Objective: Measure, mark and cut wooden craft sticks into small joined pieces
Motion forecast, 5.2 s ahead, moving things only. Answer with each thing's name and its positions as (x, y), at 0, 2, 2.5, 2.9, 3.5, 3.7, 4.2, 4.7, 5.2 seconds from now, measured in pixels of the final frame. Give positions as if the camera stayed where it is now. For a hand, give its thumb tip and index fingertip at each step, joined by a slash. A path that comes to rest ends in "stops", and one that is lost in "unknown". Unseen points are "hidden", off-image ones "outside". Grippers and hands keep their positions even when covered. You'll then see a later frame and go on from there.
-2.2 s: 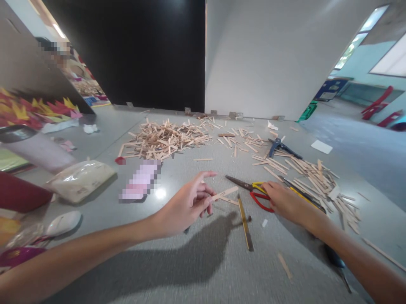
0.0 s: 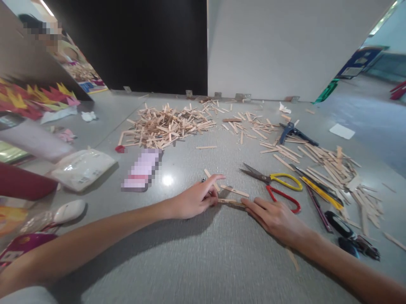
slim yellow-brown craft knife: (239, 205) (232, 201) (230, 201) (231, 201) (239, 189) (238, 197) (244, 199) (241, 184) (239, 189)
marked wooden craft stick: (228, 201) (225, 200) (225, 198) (228, 198) (227, 188) (229, 184) (228, 186) (230, 173) (227, 180)
left hand: (218, 199)/(228, 182) (215, 200)/(231, 182) (218, 201)/(232, 183) (217, 204)/(235, 187) (220, 190)/(220, 168) (219, 191)/(222, 171) (219, 196)/(222, 173) (219, 184)/(208, 159) (222, 189)/(212, 161)
right hand: (249, 209)/(239, 202) (240, 205)/(237, 207) (243, 203)/(237, 203) (244, 202)/(238, 203) (248, 196)/(245, 199) (241, 198)/(241, 213) (239, 203)/(237, 205) (245, 189)/(240, 194) (243, 192)/(240, 200)

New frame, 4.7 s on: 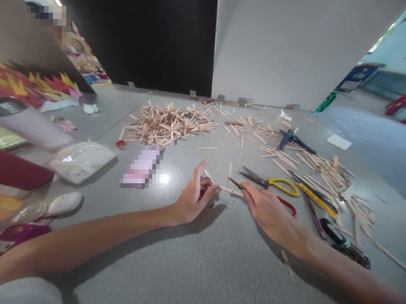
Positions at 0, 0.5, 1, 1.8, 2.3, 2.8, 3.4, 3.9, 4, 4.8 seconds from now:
slim yellow-brown craft knife: (240, 187) (238, 191) (247, 175) (249, 181) (247, 190) (247, 176) (245, 179) (239, 185) (238, 184) (231, 195)
marked wooden craft stick: (230, 175) (226, 181) (241, 164) (241, 172) (228, 188) (241, 167) (238, 170) (227, 178) (227, 176) (223, 183)
left hand: (218, 185)/(209, 160) (222, 190)/(212, 162) (216, 186)/(210, 161) (211, 184)/(212, 163) (212, 183)/(212, 163) (208, 182)/(209, 162) (205, 180)/(207, 161) (205, 180)/(207, 162) (206, 179)/(207, 161) (227, 201)/(212, 160)
right hand: (243, 192)/(238, 197) (242, 194)/(238, 202) (249, 185)/(243, 191) (256, 193)/(253, 200) (255, 198)/(249, 205) (248, 185)/(242, 193) (248, 189)/(244, 195) (246, 188)/(244, 197) (243, 189)/(243, 199) (230, 200)/(233, 217)

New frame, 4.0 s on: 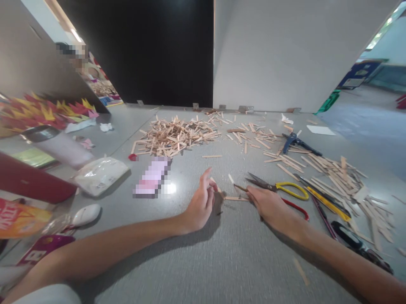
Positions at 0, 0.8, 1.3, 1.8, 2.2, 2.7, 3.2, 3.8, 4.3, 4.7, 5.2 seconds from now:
slim yellow-brown craft knife: (245, 190) (238, 202) (240, 200) (242, 206) (248, 213) (239, 209) (238, 211) (239, 207) (237, 211) (239, 210) (241, 206)
marked wooden craft stick: (233, 182) (229, 190) (230, 187) (234, 194) (236, 202) (234, 196) (234, 196) (235, 197) stops
left hand: (213, 187)/(213, 169) (234, 207)/(218, 168) (224, 196)/(233, 199) (223, 205)/(230, 206) (219, 210)/(227, 212) (219, 208)/(225, 210) (221, 207)/(224, 212) (220, 208)/(223, 213) (216, 209)/(223, 212) (219, 210)/(223, 214) (220, 208)/(226, 212)
right hand: (250, 195)/(251, 206) (237, 206)/(241, 224) (241, 205)/(244, 222) (235, 214)/(249, 228) (238, 220)/(251, 233) (232, 212)/(244, 225) (229, 211)/(242, 226) (230, 212)/(242, 226) (227, 207)/(239, 222) (227, 207)/(240, 222) (232, 209)/(243, 223)

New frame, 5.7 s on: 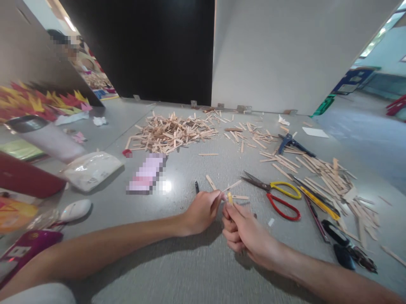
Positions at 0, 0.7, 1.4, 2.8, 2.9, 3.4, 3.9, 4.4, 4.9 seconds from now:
slim yellow-brown craft knife: (230, 200) (232, 201) (249, 197) (238, 207) (238, 207) (234, 209) (234, 206) (239, 209) (236, 203)
marked wooden craft stick: (231, 187) (233, 189) (224, 173) (232, 188) (232, 188) (235, 194) (233, 194) (236, 197) (236, 193)
left hand: (219, 198)/(219, 210) (222, 193)/(219, 207) (223, 182)/(222, 204) (215, 202)/(218, 215) (216, 202)/(218, 214) (205, 209)/(216, 214) (207, 209)/(216, 215) (209, 209)/(217, 218) (205, 207)/(215, 215)
right hand: (218, 200)/(230, 218) (218, 203)/(227, 224) (243, 202)/(243, 221) (231, 217)/(238, 233) (231, 217)/(238, 233) (228, 211)/(237, 229) (222, 214)/(235, 230) (225, 221)/(238, 235) (223, 210)/(237, 227)

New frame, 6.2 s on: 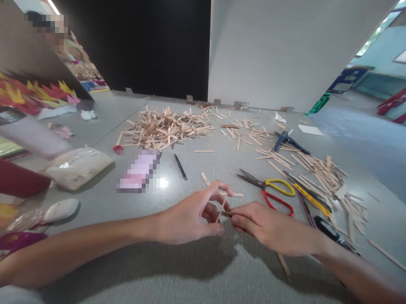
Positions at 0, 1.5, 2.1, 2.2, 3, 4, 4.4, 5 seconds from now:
slim yellow-brown craft knife: (228, 214) (267, 189) (263, 204) (266, 201) (249, 208) (238, 210) (237, 211) (231, 213)
marked wooden craft stick: (221, 209) (224, 208) (224, 211) (225, 207) (217, 194) (216, 195) (215, 194) (217, 197)
left hand: (221, 231)/(231, 201) (226, 227)/(226, 168) (235, 222)/(227, 171) (232, 217)/(229, 175) (226, 187)/(229, 201) (227, 191)/(227, 206) (221, 192)/(221, 215) (218, 202)/(228, 195)
right hand: (228, 219)/(246, 235) (246, 190)/(245, 195) (238, 205)/(243, 224) (242, 201)/(247, 223) (249, 207)/(236, 210) (244, 213)/(228, 205) (242, 212)/(228, 205) (253, 234)/(232, 220)

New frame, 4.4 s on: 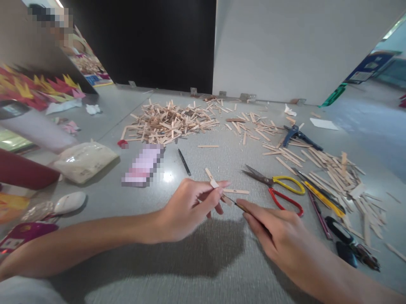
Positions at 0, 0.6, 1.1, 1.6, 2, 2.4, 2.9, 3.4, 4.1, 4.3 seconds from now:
slim yellow-brown craft knife: (243, 209) (236, 210) (235, 195) (234, 192) (229, 201) (228, 202) (229, 200) (233, 209) (242, 214) (285, 180)
marked wooden craft stick: (219, 191) (222, 194) (227, 183) (224, 178) (225, 184) (225, 186) (226, 185) (226, 203) (229, 210) (226, 209)
left hand: (226, 190)/(226, 212) (223, 199)/(233, 192) (226, 197)/(228, 174) (213, 195)/(220, 201) (213, 201)/(215, 207) (215, 201)/(216, 208) (219, 197)/(218, 206) (236, 214)/(229, 202) (240, 220)/(228, 206) (239, 215)/(227, 201)
right hand: (249, 210)/(233, 203) (258, 232)/(236, 217) (240, 205)/(234, 216) (235, 198)/(230, 208) (225, 209)/(230, 222) (222, 210)/(227, 225) (228, 204)/(234, 221) (238, 214)/(242, 228) (256, 213)/(268, 229) (277, 188)/(290, 207)

